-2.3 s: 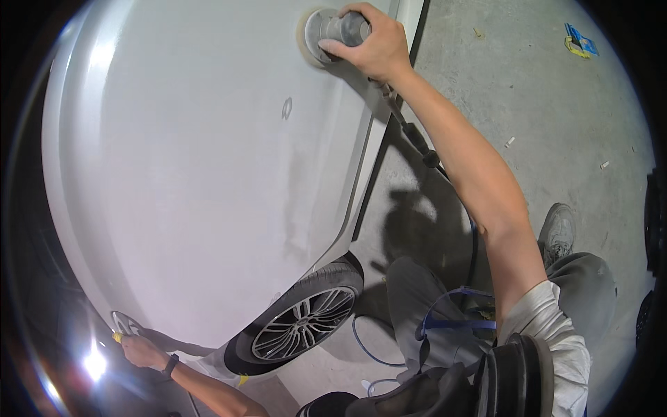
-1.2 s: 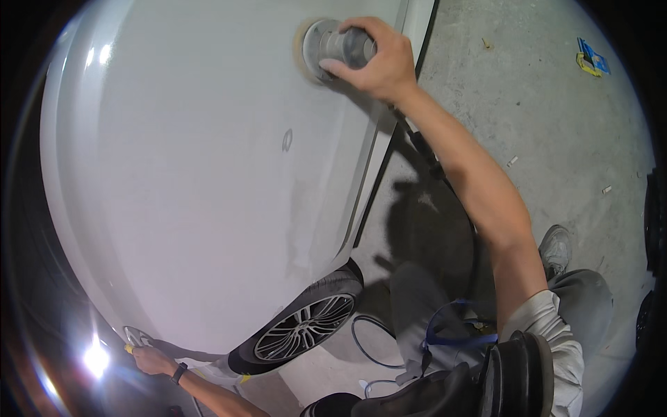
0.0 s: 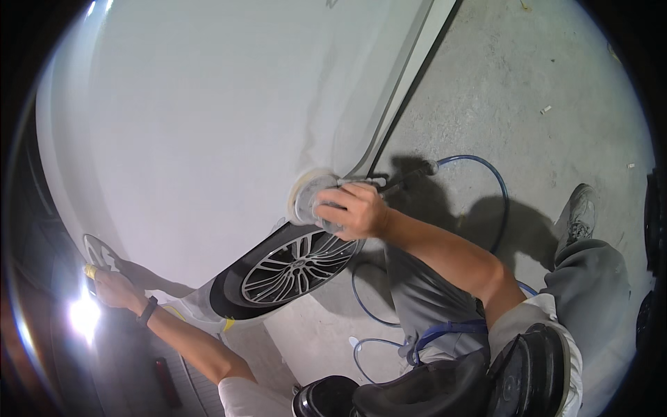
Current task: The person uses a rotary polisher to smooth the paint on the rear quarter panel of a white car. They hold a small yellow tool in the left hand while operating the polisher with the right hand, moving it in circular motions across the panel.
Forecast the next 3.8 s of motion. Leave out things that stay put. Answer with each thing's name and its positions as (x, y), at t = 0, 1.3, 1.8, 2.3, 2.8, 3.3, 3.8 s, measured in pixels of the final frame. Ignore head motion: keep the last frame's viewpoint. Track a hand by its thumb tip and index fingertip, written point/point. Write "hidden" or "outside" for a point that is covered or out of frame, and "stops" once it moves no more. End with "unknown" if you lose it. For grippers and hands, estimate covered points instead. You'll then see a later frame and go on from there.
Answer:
grey pneumatic rotary polisher: (323, 203) (327, 208) (322, 189) (321, 202) (328, 123) (322, 166) (326, 65)
blue air hose: (499, 179) (496, 196) (501, 192) (506, 194) (499, 182) (498, 190) (498, 177)
right hand: (322, 213)/(322, 205) (322, 223)/(326, 210) (320, 203)/(318, 192) (322, 213)/(317, 206) (322, 147)/(328, 120) (321, 189)/(322, 174) (314, 88)/(318, 59)

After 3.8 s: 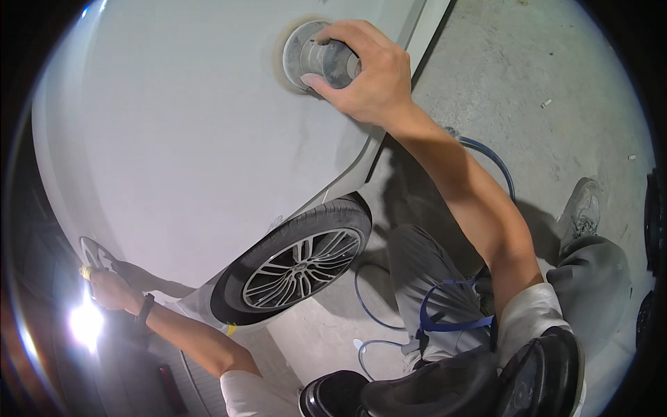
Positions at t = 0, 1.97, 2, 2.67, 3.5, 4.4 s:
grey pneumatic rotary polisher: (324, 60) outside outside (368, 12) (354, 6) (329, 76)
blue air hose: (504, 172) (509, 82) (512, 82) (507, 150) (513, 136) (496, 100)
left hand: (90, 271)/(99, 270) (109, 274)/(105, 273) (109, 274)/(103, 273) (401, 72)/(404, 68) (365, 41)/(374, 29) (371, 108)/(344, 101)
right hand: (313, 85)/(316, 55) outside outside (371, 23)/outside (361, 25)/outside (348, 100)/(315, 75)

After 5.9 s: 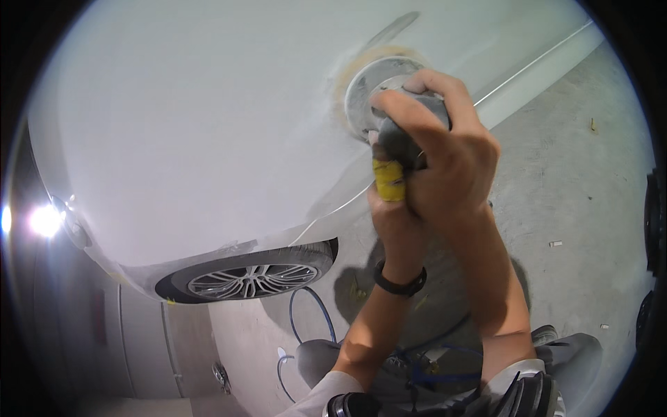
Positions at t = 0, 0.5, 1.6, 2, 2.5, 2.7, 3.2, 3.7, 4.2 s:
grey pneumatic rotary polisher: (394, 109) (315, 179) (363, 123) (363, 135) (335, 157) (345, 142) (333, 156) (324, 159) (318, 172)
blue air hose: (453, 328) (477, 273) (450, 337) (460, 333) (483, 267) (481, 262) (469, 265) (464, 266) (461, 275)
left hand: (397, 185)/(388, 157) (324, 234)/(331, 203) (372, 191)/(369, 156) (378, 196)/(368, 154) (341, 222)/(336, 184) (368, 207)/(359, 177) (331, 221)/(330, 183) (330, 226)/(337, 188) (321, 229)/(323, 196)
right hand: (381, 140)/(374, 109) (320, 225)/(294, 202) (366, 167)/(353, 138) (362, 170)/(344, 143) (334, 200)/(313, 179) (347, 185)/(329, 163) (327, 196)/(309, 181) (329, 204)/(303, 185) (313, 216)/(292, 202)

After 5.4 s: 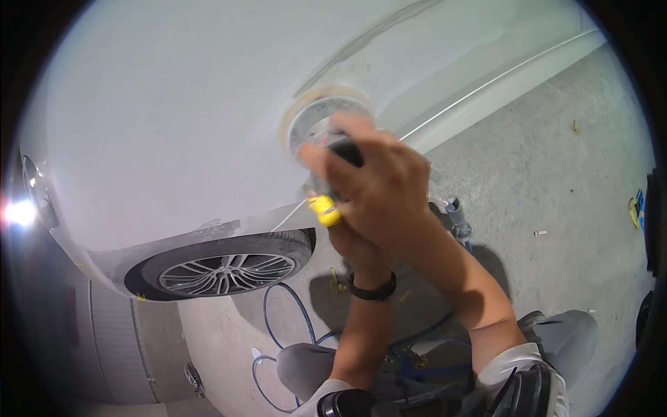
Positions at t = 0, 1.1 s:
grey pneumatic rotary polisher: (330, 136) (376, 105)
blue air hose: (468, 248) (442, 321)
left hand: (322, 206)/(337, 160) (364, 172)/(365, 139)
right hand: (328, 174)/(309, 153) (365, 137)/(352, 109)

